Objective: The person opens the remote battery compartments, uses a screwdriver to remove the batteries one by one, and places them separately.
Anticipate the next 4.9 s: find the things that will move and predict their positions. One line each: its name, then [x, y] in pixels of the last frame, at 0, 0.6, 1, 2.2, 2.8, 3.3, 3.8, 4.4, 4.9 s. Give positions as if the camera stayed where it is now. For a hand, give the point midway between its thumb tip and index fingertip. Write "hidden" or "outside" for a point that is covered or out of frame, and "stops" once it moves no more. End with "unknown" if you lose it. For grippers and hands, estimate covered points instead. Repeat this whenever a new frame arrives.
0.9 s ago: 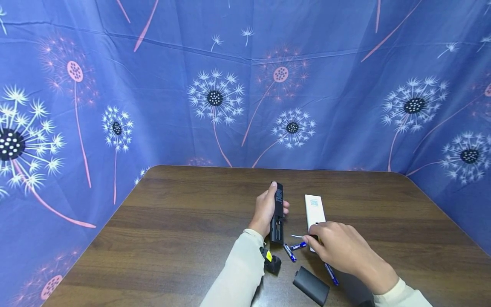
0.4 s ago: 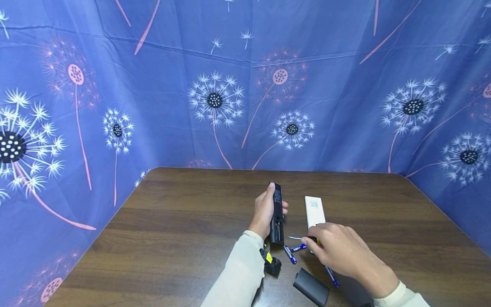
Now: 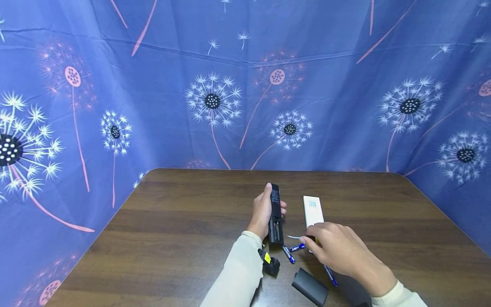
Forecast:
yellow and black screwdriver: [314, 239] [315, 240] [315, 240] [326, 234] [340, 225] [352, 227] [364, 234] [374, 236] [379, 247]
right hand: [310, 245] [312, 246] [313, 247] [323, 238] [340, 226] [353, 232] [364, 238] [376, 238] [378, 241]

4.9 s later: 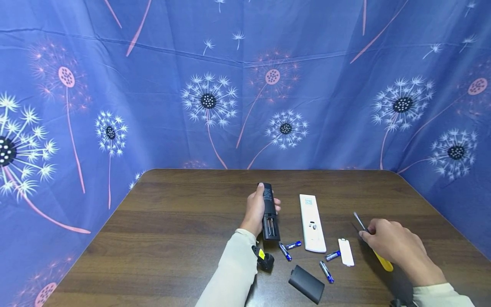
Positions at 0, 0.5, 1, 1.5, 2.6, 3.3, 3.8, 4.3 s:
black remote control: [269, 212] [269, 212] [270, 212] [272, 215] [272, 217] [252, 217] [246, 217] [246, 216]
left hand: [271, 188] [272, 188] [272, 189] [273, 189] [276, 193] [256, 192] [249, 192] [251, 195]
right hand: [372, 237] [376, 240] [370, 229] [363, 231] [355, 237] stops

